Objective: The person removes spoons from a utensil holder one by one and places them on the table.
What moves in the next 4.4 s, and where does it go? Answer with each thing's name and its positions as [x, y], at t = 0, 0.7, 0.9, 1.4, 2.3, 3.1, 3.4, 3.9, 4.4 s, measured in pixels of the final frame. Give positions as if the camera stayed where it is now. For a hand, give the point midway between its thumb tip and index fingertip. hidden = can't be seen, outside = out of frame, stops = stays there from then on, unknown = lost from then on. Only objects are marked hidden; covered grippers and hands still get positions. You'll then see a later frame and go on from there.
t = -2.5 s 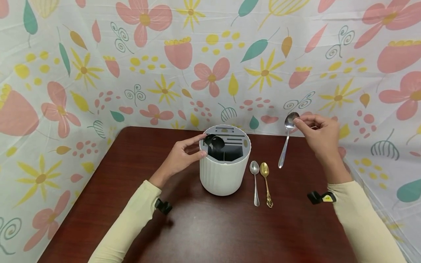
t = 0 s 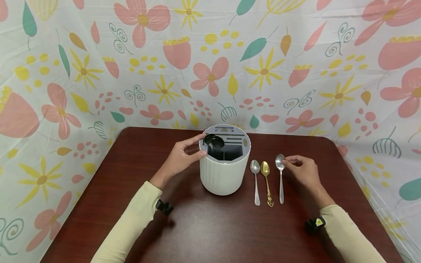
right hand: [291, 161] [287, 163] [287, 163] [286, 165] [286, 168] [288, 158] [287, 147] [267, 138] [244, 137]

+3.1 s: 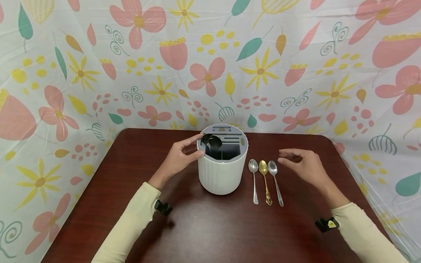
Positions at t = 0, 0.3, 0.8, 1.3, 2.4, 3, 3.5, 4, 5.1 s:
spoon with white patterned handle: [216, 144] [216, 144] [216, 144] [216, 144] [216, 144] [215, 143] [216, 144] [217, 142] [230, 110]
right hand: [285, 156] [284, 146] [263, 137] [241, 136] [224, 142] [225, 142] [226, 142] [228, 135] [247, 83]

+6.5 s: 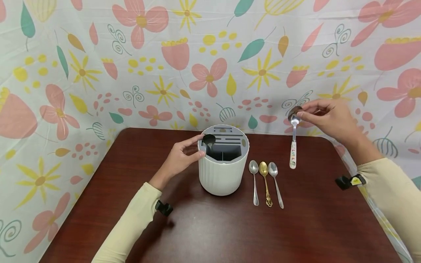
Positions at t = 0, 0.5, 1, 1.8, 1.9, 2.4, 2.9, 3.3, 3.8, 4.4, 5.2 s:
spoon with white patterned handle: [294, 137] [296, 162] [299, 174] [294, 179] [293, 179] [292, 181] stops
right hand: [306, 113] [305, 140] [306, 153] [301, 159] [300, 159] [297, 161] [296, 163] [297, 164] [303, 154] [292, 131] [244, 118]

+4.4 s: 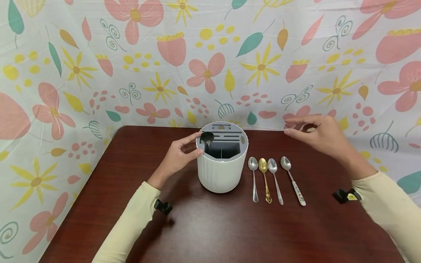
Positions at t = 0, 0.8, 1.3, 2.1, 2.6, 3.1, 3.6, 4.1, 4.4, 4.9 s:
silver spoon with long thin handle: [208, 139] [208, 139] [208, 139] [208, 139] [207, 140] [207, 140] [208, 141] [211, 141] [213, 141] [214, 130]
right hand: [292, 128] [243, 115] [225, 122] [218, 133] [217, 135] [216, 137] [218, 136] [221, 132] [222, 127] [228, 111]

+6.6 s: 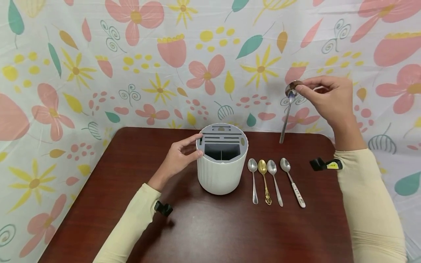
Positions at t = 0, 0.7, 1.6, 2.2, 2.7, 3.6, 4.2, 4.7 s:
silver spoon with long thin handle: [287, 113] [304, 133] [312, 166] [311, 172] [311, 175] [306, 178] [306, 181] [307, 182]
right hand: [306, 85] [318, 110] [322, 142] [320, 150] [318, 153] [309, 156] [309, 159] [309, 161]

